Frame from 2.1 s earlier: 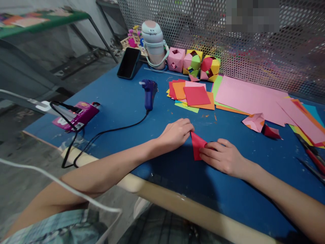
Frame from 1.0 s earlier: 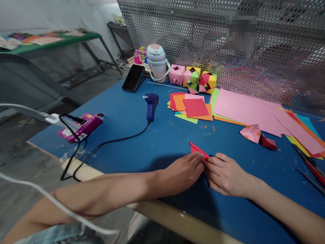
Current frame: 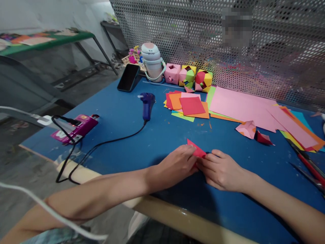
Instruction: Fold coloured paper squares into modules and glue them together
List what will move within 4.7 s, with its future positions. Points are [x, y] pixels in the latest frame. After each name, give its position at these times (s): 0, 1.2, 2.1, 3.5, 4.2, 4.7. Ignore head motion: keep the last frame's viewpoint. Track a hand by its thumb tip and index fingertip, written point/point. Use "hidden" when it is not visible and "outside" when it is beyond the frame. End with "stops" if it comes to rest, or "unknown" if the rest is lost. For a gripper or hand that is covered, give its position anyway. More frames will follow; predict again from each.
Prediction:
red paper square: [197, 151] [201, 158] [199, 158] [201, 155] [203, 150] [203, 156]
left hand: [197, 167]/[198, 159] [197, 170]/[192, 154] [198, 159]/[188, 148] [201, 150]/[193, 128] [198, 150]/[198, 128] [192, 153]/[205, 139]
right hand: [204, 176]/[198, 168] [221, 171]/[222, 173] [207, 168]/[209, 161] [209, 152]/[208, 152] [212, 146]/[212, 142] [209, 150]/[203, 142]

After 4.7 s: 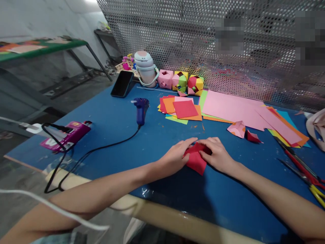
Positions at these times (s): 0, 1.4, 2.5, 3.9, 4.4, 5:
red paper square: [197, 157] [196, 157] [195, 152] [196, 148] [197, 149] [197, 151]
left hand: [186, 154]/[198, 140] [189, 153]/[195, 144] [183, 145]/[186, 143] [188, 141]/[184, 124] [195, 151]/[194, 136] [194, 148]/[193, 138]
right hand: [202, 150]/[196, 143] [204, 149]/[199, 140] [202, 149]/[202, 132] [203, 147]/[203, 135] [203, 149]/[203, 138] [203, 147]/[203, 140]

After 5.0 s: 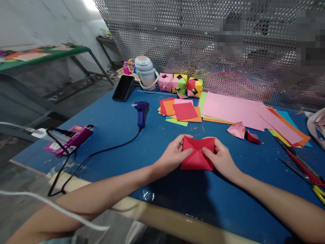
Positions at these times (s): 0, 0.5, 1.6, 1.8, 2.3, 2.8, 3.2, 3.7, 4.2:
red paper square: [198, 152] [197, 154] [195, 156] [195, 156] [197, 159] [196, 153] [195, 157] [193, 161] [196, 146]
left hand: [194, 150]/[193, 140] [188, 143]/[187, 140] [190, 151]/[194, 145] [189, 149]/[193, 144] [193, 149]/[196, 150] [188, 145]/[188, 141] [186, 153]/[195, 147] [184, 153]/[195, 146] [190, 142]/[187, 133]
right hand: [203, 148]/[203, 141] [202, 149]/[202, 142] [202, 149]/[202, 142] [202, 149]/[205, 143] [202, 149]/[204, 150] [203, 147]/[202, 143] [203, 153]/[198, 149] [202, 158]/[196, 156] [202, 148]/[203, 146]

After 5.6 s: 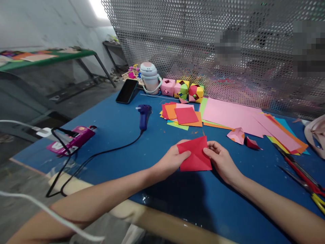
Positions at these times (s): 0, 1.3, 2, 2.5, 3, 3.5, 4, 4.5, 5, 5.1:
red paper square: [194, 154] [194, 160] [196, 164] [195, 159] [194, 159] [195, 161] [197, 168] [194, 159] [197, 166] [198, 168]
left hand: [193, 151]/[195, 144] [193, 157]/[194, 151] [193, 158]/[195, 151] [196, 158]/[195, 149] [194, 157]/[195, 149] [193, 155]/[195, 151] [194, 158]/[199, 157] [191, 149]/[193, 148] [192, 152]/[197, 153] [194, 155]/[198, 160]
right hand: [203, 150]/[204, 148] [202, 155]/[203, 156] [203, 155]/[202, 155] [201, 155]/[198, 151] [200, 156]/[199, 153] [203, 154]/[203, 156] [203, 156]/[203, 159] [203, 150]/[204, 153] [202, 155]/[204, 156] [201, 157]/[204, 159]

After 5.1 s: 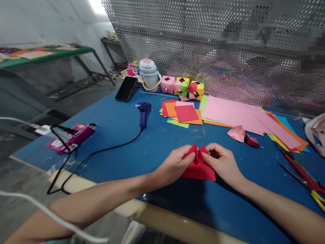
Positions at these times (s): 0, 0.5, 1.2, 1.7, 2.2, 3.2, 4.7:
red paper square: [198, 165] [199, 168] [195, 168] [195, 168] [194, 168] [195, 172] [194, 173]
left hand: [194, 153]/[198, 157] [197, 159]/[197, 166] [196, 154]/[195, 157] [196, 158]/[194, 157] [192, 162]/[191, 162] [196, 156]/[197, 158] [194, 164]/[194, 165]
right hand: [202, 154]/[204, 156] [201, 153]/[203, 157] [200, 156]/[202, 163] [200, 156]/[201, 163] [198, 159]/[200, 162] [196, 159]/[197, 162] [199, 162]/[195, 164]

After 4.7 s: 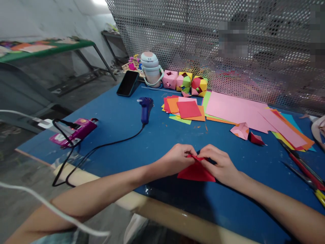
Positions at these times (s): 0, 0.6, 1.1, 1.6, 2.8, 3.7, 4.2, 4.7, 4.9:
red paper square: [197, 169] [196, 172] [196, 168] [196, 166] [195, 159] [196, 158] [198, 163] stops
left hand: [196, 160]/[197, 161] [196, 162]/[196, 163] [195, 160]/[198, 159] [196, 159]/[199, 157] [195, 153]/[194, 151] [194, 154]/[200, 149] [193, 155]/[202, 152] [195, 156]/[199, 151] [193, 155]/[200, 150]
right hand: [202, 159]/[197, 161] [203, 162]/[196, 161] [204, 160]/[196, 160] [204, 162]/[195, 160] [201, 156]/[199, 153] [204, 149]/[202, 154] [202, 152]/[201, 157] stops

